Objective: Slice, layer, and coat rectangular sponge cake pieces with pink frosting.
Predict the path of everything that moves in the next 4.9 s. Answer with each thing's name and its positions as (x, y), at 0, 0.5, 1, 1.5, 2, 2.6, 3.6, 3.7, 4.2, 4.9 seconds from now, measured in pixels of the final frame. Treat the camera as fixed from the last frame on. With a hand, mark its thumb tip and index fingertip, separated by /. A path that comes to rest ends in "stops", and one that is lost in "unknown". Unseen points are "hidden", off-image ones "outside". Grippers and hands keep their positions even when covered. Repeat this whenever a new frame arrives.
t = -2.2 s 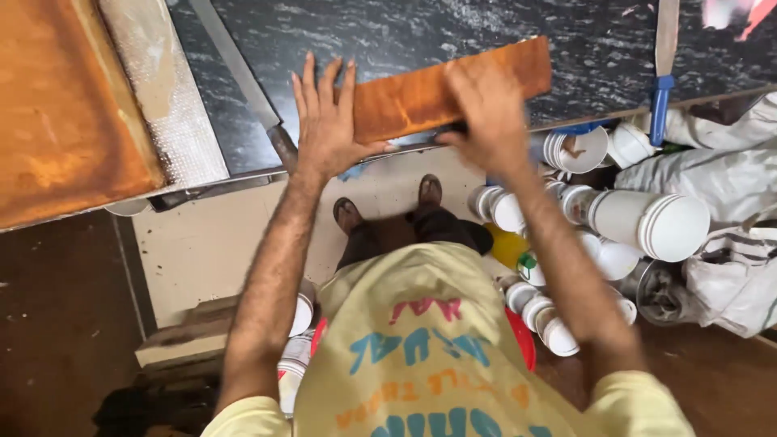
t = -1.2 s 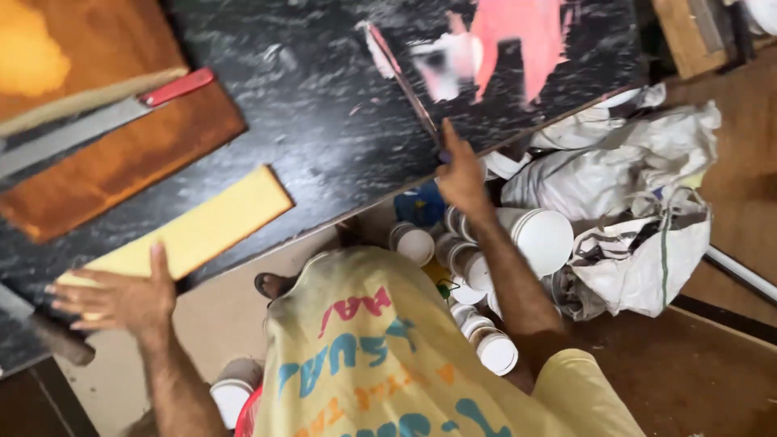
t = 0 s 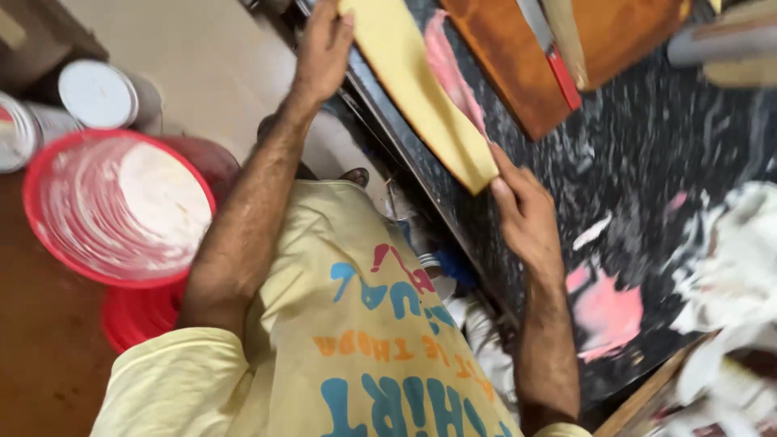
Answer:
long yellow sponge strip with matte brown base: (419, 91) (592, 112) stops
blue-handled palette knife: (467, 103) (509, 185) (504, 188) (530, 232) (507, 217) (489, 193) (432, 126) (496, 174) (510, 205) (447, 145)
left hand: (351, 15)/outside (382, 69)/(370, 11) (368, 65)/(352, 12) (390, 59)/outside (403, 74)/outside (393, 71)/outside (374, 7)/outside (389, 14)/outside (374, 68)/(403, 12) (370, 63)/(402, 6)
right hand: (500, 182)/(506, 144) (522, 224)/(516, 193) (534, 235)/(523, 205) (522, 281)/(541, 263) (487, 252)/(518, 228) (470, 220)/(495, 207) (426, 189)/(452, 169) (476, 210)/(502, 198) (495, 242)/(529, 233) (428, 181)/(461, 164)

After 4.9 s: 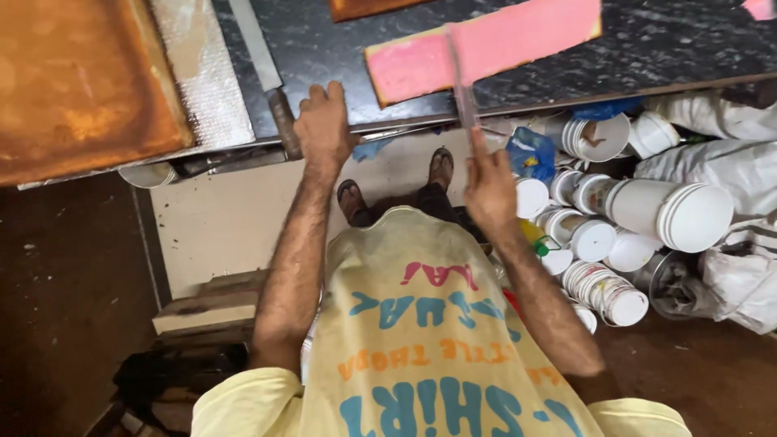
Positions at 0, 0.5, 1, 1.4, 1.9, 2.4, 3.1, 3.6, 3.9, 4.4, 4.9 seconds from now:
long yellow sponge strip with matte brown base: (483, 46) (483, 46) (483, 46) (483, 46) (483, 46) hidden hidden hidden hidden hidden (438, 27)
long sponge strip with golden-orange crust: (370, 7) (370, 7) (421, 6) (443, 13) (442, 31) (432, 47) (442, 58) (435, 42) (438, 34) (453, 67) (447, 56)
blue-handled palette knife: (465, 103) (626, 11) outside stops
left hand: (358, 141)/(335, 96) (343, 138)/(319, 110) (325, 12)/(299, 21) (318, 48)/(312, 53) (322, 63)/(320, 70) (329, 60)/(312, 63) (476, 98)/(461, 35) (482, 56)/(490, 16) (484, 40)/outside (375, 96)/(332, 93) (370, 89)/(324, 64)
right hand: (469, 163)/(476, 128) (607, 80)/(623, 37) outside outside outside outside (505, 86)/(514, 9) outside outside (541, 58)/(544, 31) (543, 64)/(572, 13)

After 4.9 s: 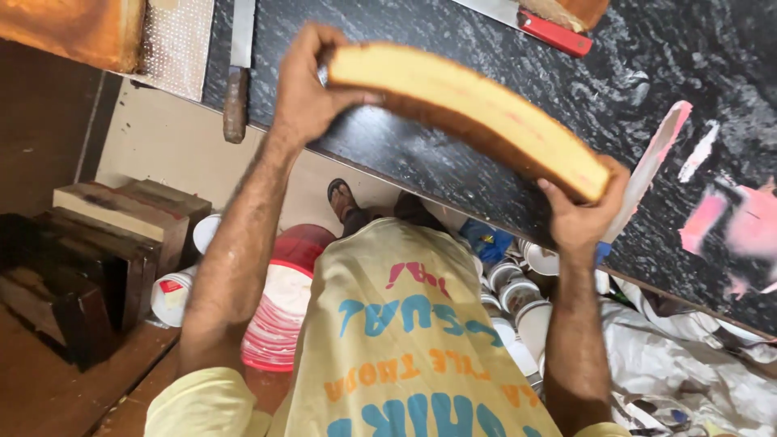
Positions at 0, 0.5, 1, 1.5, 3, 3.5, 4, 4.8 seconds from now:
long yellow sponge strip with matte brown base: (471, 92) (372, 83) (326, 64) (349, 67) outside (304, 39) (380, 43) (380, 43)
blue-handled palette knife: (640, 180) (640, 180) (640, 180) (640, 180) (640, 180) (712, 268) (657, 220) outside
left hand: (378, 101)/(348, 49) (359, 86)/(304, 45) (339, 12)/outside outside (255, 25)/outside outside outside (372, 155)/(337, 64)
right hand: (537, 182)/(583, 157) (452, 176)/(479, 125) (352, 141)/(373, 79) (553, 155)/(565, 137) (470, 123)/(507, 92) (696, 309)/(732, 302) (645, 269)/(682, 264) (380, 25)/outside

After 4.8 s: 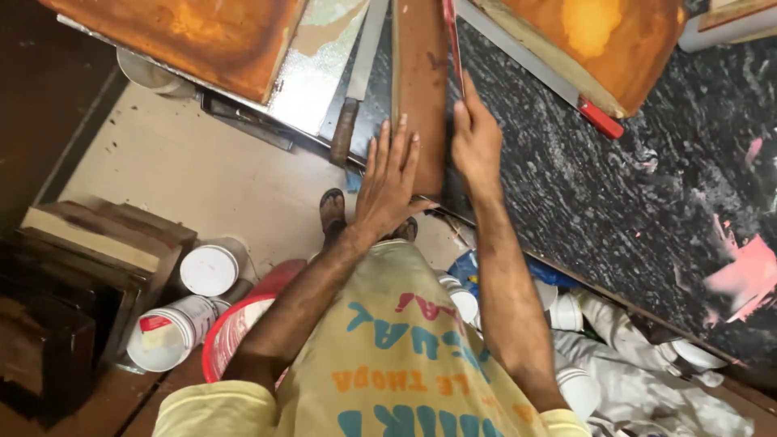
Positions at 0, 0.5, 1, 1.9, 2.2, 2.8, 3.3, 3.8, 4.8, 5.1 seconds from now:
blue-handled palette knife: (456, 55) (491, 207) (489, 179) outside outside (557, 48) (533, 218) (553, 29) (522, 228) (742, 207)
left hand: (432, 209)/(416, 135) (435, 205)/(413, 151) (427, 212)/(404, 169) (389, 198)/(372, 173) (389, 200)/(373, 177) (390, 212)/(376, 189) (450, 201)/(435, 166) (416, 202)/(403, 176) (415, 207)/(408, 181) (428, 207)/(418, 175)
right hand: (461, 109)/(466, 85) (490, 269)/(499, 237) (475, 219)/(484, 191) (557, 41)/outside (558, 63)/(566, 20) (563, 100)/(558, 66) (552, 261)/(538, 230) (528, 92)/(523, 56) (526, 292)/(524, 259) (675, 254)/(707, 235)

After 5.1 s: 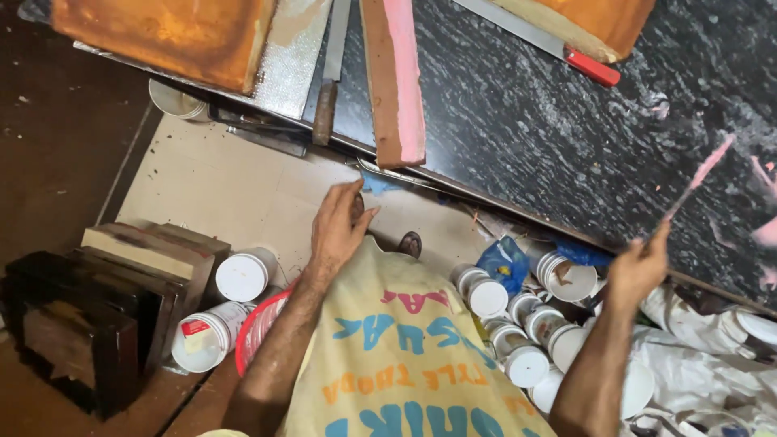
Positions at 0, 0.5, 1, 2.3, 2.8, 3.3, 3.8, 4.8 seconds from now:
blue-handled palette knife: (690, 188) (416, 102) (716, 226) (451, 150) (466, 88) (440, 143) (427, 129) (698, 165)
left hand: (374, 209)/(360, 177) (412, 173)/(375, 110) (410, 176)/(381, 119) (382, 178)/(359, 137) (370, 192)/(344, 154) (378, 182)/(354, 143) (407, 152)/(387, 103) (297, 143)/(270, 115)
right hand: (638, 243)/(669, 221) (417, 168)/(425, 131) (647, 263)/(671, 237) (473, 211)/(461, 177) (476, 155)/(479, 117) (438, 199)/(444, 156) (443, 194)/(439, 161) (605, 205)/(634, 191)

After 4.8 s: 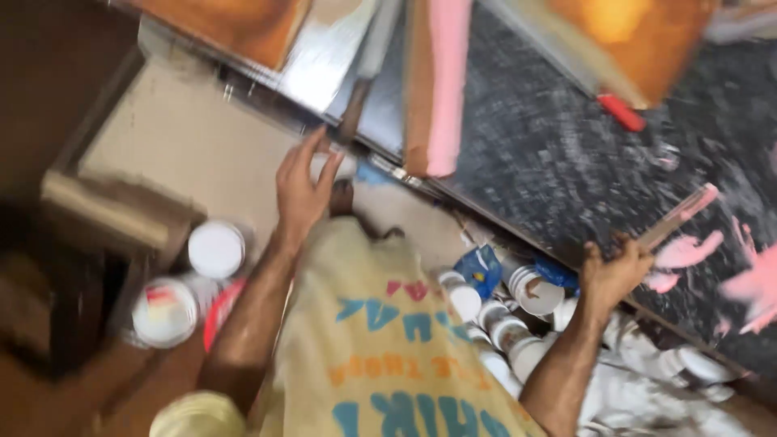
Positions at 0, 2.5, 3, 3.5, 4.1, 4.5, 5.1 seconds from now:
blue-handled palette knife: (670, 221) hidden hidden outside stops
dark brown rectangular board: hidden hidden hidden (520, 264) (768, 209) (717, 186) (746, 188)
short brown-crusted sponge piece: hidden hidden hidden (548, 170) (670, 191) (749, 205) (761, 206)
right hand: (592, 245)/(618, 237) (450, 204)/(456, 192) (439, 259)/(430, 241) (642, 327)/(643, 278) outside (752, 198)/outside (747, 213)/outside

